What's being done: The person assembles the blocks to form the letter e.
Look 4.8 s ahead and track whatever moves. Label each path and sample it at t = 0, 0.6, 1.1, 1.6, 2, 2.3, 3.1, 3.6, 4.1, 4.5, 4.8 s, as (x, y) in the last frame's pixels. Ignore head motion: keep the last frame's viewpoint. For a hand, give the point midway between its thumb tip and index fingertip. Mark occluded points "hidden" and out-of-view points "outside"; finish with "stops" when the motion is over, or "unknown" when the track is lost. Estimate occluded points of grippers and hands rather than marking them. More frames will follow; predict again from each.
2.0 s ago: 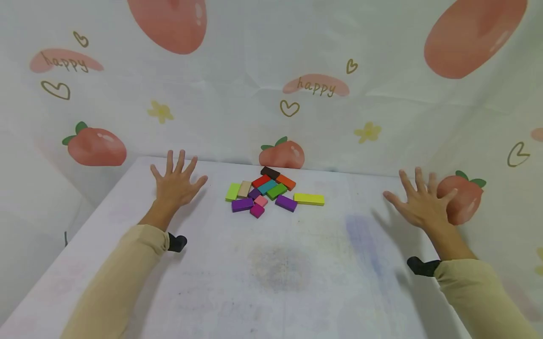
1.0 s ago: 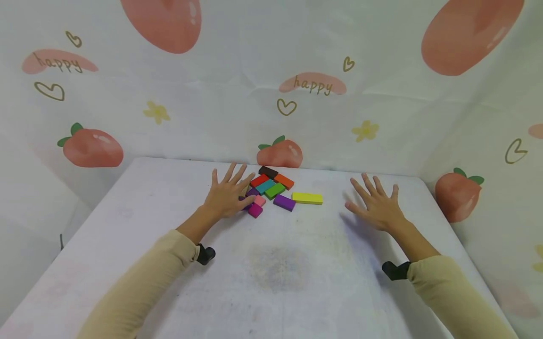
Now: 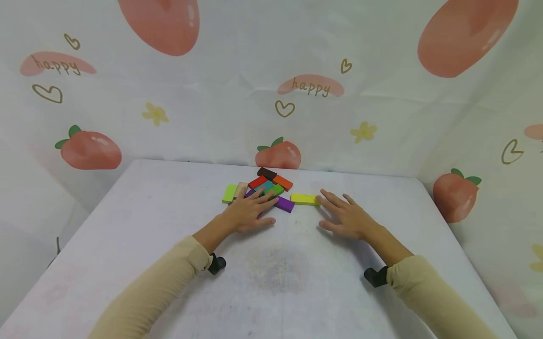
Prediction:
long yellow block: (305, 199) (307, 200) (312, 204) (319, 211) (322, 218) (326, 226) (331, 237) (332, 242) (333, 245) stops
purple rectangular block: (283, 203) (283, 204) (286, 210) (289, 217) (290, 219) (292, 223) (299, 234) (303, 240) (305, 243) stops
left hand: (274, 211) (275, 215) (277, 222) (280, 231) (280, 234) (281, 238) (289, 251) (293, 259) (295, 264) stops
right hand: (317, 211) (316, 217) (322, 224) (330, 233) (334, 241) (340, 251) (348, 263) (349, 266) stops

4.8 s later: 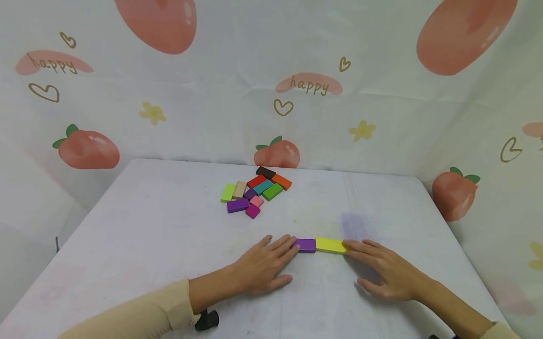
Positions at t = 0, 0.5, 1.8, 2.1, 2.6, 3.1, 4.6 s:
small magenta square block: (253, 211) (253, 211) (253, 211) (253, 211) (253, 211) (253, 211) (280, 239)
left hand: (294, 266) (293, 265) (295, 264) (295, 264) (283, 247) (247, 224) (276, 255)

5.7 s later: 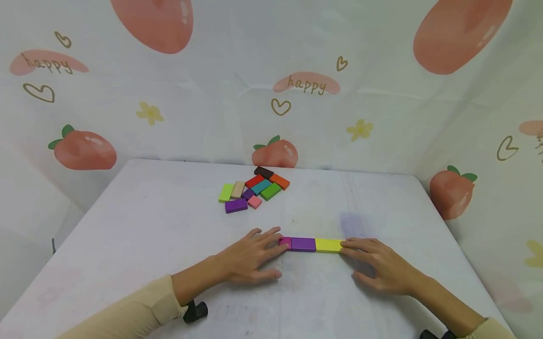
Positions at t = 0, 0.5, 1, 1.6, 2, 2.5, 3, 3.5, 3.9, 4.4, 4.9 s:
green rectangular block: (271, 191) (271, 191) (271, 191) (271, 191) (272, 191) (276, 195) (292, 203) (305, 209) (312, 214) (316, 216) (323, 220)
left hand: (283, 263) (283, 263) (283, 256) (265, 207) (268, 203) (273, 207) (286, 214) (298, 219) (304, 222) (308, 222) (314, 222)

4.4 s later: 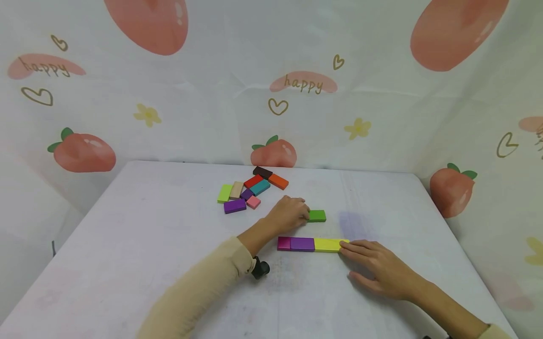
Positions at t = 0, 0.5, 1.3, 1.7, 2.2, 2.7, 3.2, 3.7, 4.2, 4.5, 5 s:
green rectangular block: (315, 216) (322, 220) (332, 222) (337, 223) (341, 225) stops
left hand: (307, 222) (313, 222) (322, 224) (327, 225) (331, 227) (334, 229) (335, 229) (334, 228) (333, 223) (315, 203) (278, 183)

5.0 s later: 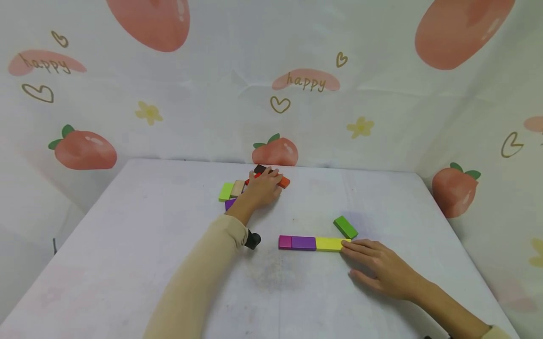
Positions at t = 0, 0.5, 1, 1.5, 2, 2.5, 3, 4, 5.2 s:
orange rectangular block: (281, 180) (280, 179) (286, 183) (296, 189) (309, 198) (316, 203) (322, 207) (327, 210) (328, 211)
left hand: (280, 182) (273, 184) (280, 189) (290, 196) (302, 203) (309, 210) (314, 214) (318, 217) (320, 217)

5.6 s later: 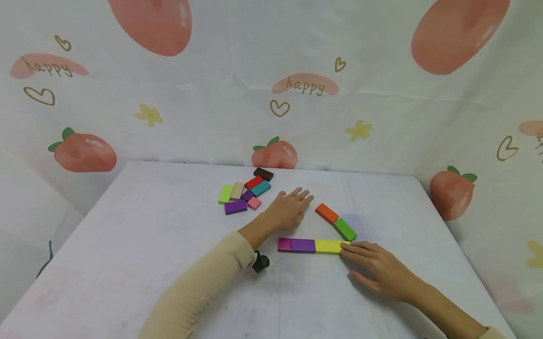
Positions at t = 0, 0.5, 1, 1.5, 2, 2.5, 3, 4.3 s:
teal rectangular block: (260, 188) (262, 188) (263, 188) (270, 192) (284, 197) (292, 201) (296, 202) (303, 204)
left hand: (308, 207) (269, 194) (258, 197) (265, 200) (278, 203) (284, 205) (289, 205) (296, 206)

